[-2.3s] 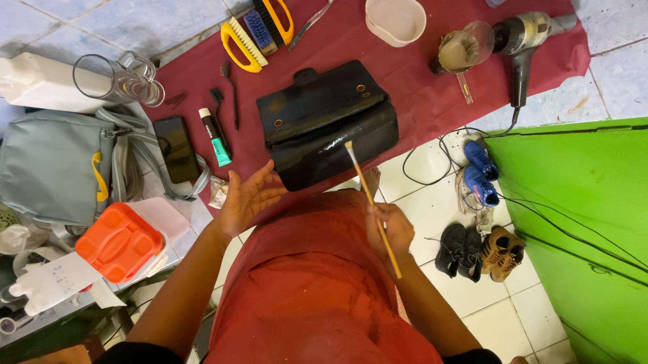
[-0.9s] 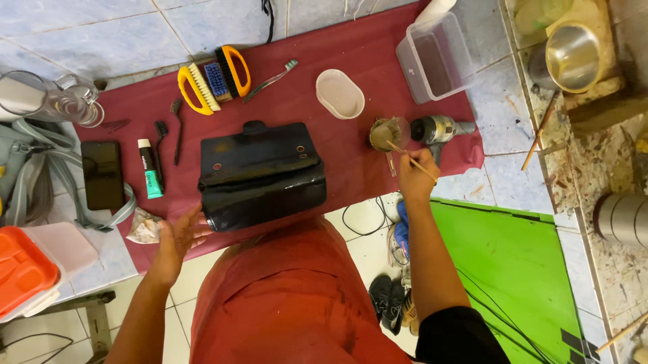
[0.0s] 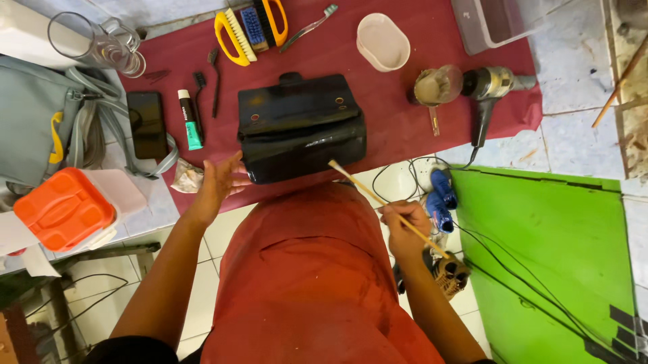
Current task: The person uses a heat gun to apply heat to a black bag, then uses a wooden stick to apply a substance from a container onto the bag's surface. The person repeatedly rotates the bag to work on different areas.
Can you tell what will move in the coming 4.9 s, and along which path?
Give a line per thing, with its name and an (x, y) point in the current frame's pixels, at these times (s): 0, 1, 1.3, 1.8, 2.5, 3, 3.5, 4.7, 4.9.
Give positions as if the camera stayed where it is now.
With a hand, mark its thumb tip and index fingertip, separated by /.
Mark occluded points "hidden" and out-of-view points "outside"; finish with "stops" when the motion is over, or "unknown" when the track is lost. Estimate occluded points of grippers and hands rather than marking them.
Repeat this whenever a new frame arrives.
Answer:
wooden-handled paintbrush: (389, 209) (305, 231) (361, 206) (312, 225) (324, 224) (312, 241) (313, 234) (329, 225) (330, 226)
left hand: (203, 166)/(242, 158) (200, 162)/(242, 157) (200, 162)/(242, 157) (196, 160)/(241, 157) (189, 154)/(239, 154) stops
right hand: (389, 211)/(395, 218) (303, 236)/(304, 238) (359, 209)/(360, 215) (310, 231)/(314, 235) (319, 229)/(320, 232) (308, 241)/(312, 247) (305, 240)/(308, 242) (325, 229)/(326, 234) (328, 231)/(329, 236)

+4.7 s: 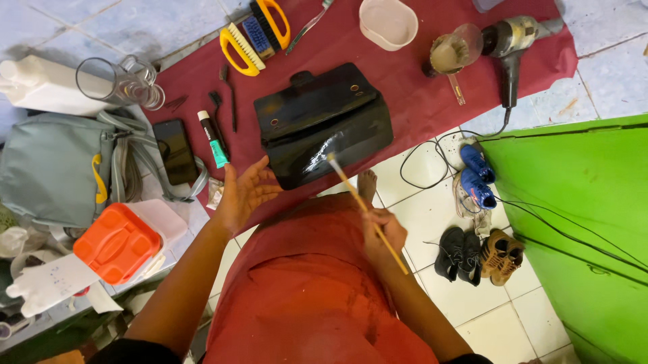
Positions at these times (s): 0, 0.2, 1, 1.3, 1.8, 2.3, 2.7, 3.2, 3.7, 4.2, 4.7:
wooden-handled paintbrush: (369, 214) (370, 215) (357, 228) (359, 228) (363, 229) (351, 234) (369, 230) (370, 231) (359, 233) (396, 200) (370, 215)
right hand: (366, 219)/(368, 224) (369, 220)/(371, 225) (350, 235)/(354, 238) (359, 230)/(364, 235) (357, 233)/(361, 239) (343, 240)/(349, 242) (364, 231)/(366, 238) (366, 235)/(369, 241) (357, 234)/(361, 240) (392, 205)/(391, 211) (372, 213)/(372, 218)

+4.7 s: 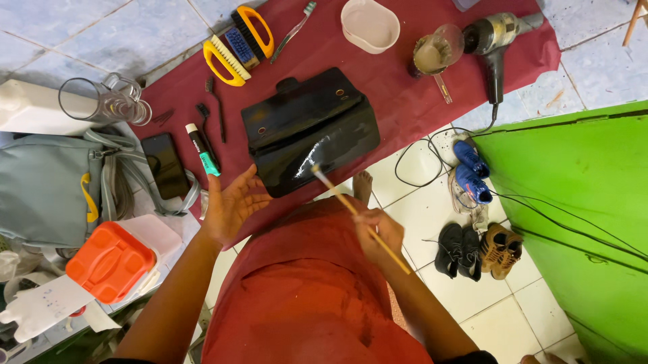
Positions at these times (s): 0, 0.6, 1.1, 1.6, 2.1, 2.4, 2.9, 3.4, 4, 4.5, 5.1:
wooden-handled paintbrush: (361, 220) (383, 213) (388, 199) (404, 179) (410, 183) (420, 175) (411, 186) (404, 177) (523, 89) (485, 59) (483, 70)
left hand: (206, 181)/(257, 172) (204, 182)/(256, 173) (205, 181)/(255, 172) (205, 183)/(257, 173) (206, 183)/(256, 173) (205, 183)/(256, 173) (204, 182)/(255, 173) (207, 181)/(255, 171) (222, 193)/(258, 174) (224, 205)/(254, 180) (225, 199)/(255, 180)
right hand: (363, 219)/(364, 224) (377, 217)/(379, 225) (391, 198)/(395, 206) (404, 180)/(407, 185) (408, 182)/(412, 188) (415, 179)/(418, 185) (408, 190)/(411, 195) (404, 178)/(409, 182) (519, 90)/(521, 99) (480, 59)/(484, 62) (481, 70)/(483, 76)

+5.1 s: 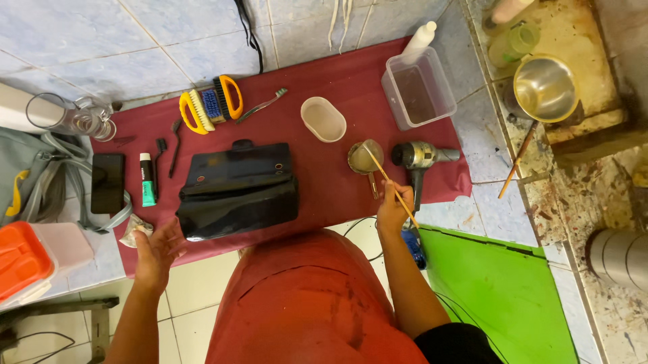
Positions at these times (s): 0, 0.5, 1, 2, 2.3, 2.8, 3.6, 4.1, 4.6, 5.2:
wooden-handled paintbrush: (391, 186) (390, 190) (388, 199) (309, 269) (301, 256) (291, 270) (272, 287) (307, 265) (300, 279) (303, 276)
left hand: (132, 234)/(176, 222) (133, 235)/(176, 222) (135, 239)/(179, 228) (127, 219)/(177, 215) (125, 217)/(178, 214) (126, 218)/(178, 214) (118, 212)/(176, 212) stops
right hand: (389, 186)/(390, 190) (389, 190)/(391, 195) (387, 200)/(386, 203) (305, 267)/(308, 274) (298, 256)/(299, 262) (289, 264)/(289, 269) (270, 282)/(271, 287) (300, 266)/(301, 270) (295, 278)/(297, 282) (298, 275)/(299, 281)

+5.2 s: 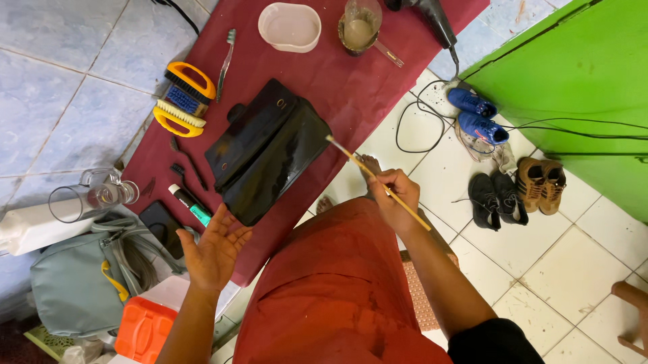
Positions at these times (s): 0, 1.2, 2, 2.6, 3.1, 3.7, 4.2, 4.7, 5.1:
wooden-handled paintbrush: (379, 183) (332, 241) (337, 237) (346, 224) (362, 205) (357, 209) (365, 199) (341, 227) (328, 242)
right hand: (373, 186)/(378, 189) (326, 243)/(331, 244) (334, 236)/(338, 238) (343, 226)/(346, 227) (357, 207)/(361, 211) (351, 214)/(355, 215) (360, 201)/(365, 206) (337, 231)/(342, 231) (325, 247)/(329, 247)

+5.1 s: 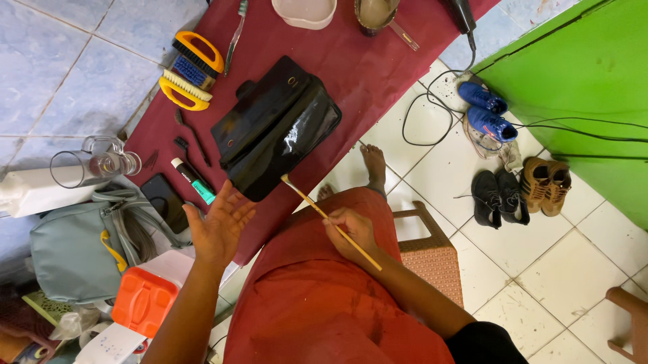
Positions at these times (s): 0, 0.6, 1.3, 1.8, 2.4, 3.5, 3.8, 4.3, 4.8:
wooden-handled paintbrush: (331, 222) (336, 205) (361, 191) (355, 173) (343, 179) (315, 194) (296, 207) (280, 201) (273, 228)
left hand: (180, 215)/(229, 187) (182, 215)/(230, 187) (181, 216)/(230, 188) (185, 216)/(232, 187) (192, 219)/(235, 187) (208, 215)/(242, 184) (205, 215)/(242, 183) (207, 213)/(244, 182) (198, 215)/(240, 184)
right hand: (327, 227)/(331, 228) (331, 210)/(337, 215) (357, 193)/(362, 197) (349, 174)/(353, 176) (342, 178)/(346, 181) (310, 199)/(315, 201) (294, 209)/(298, 212) (278, 204)/(281, 206) (268, 228)/(273, 230)

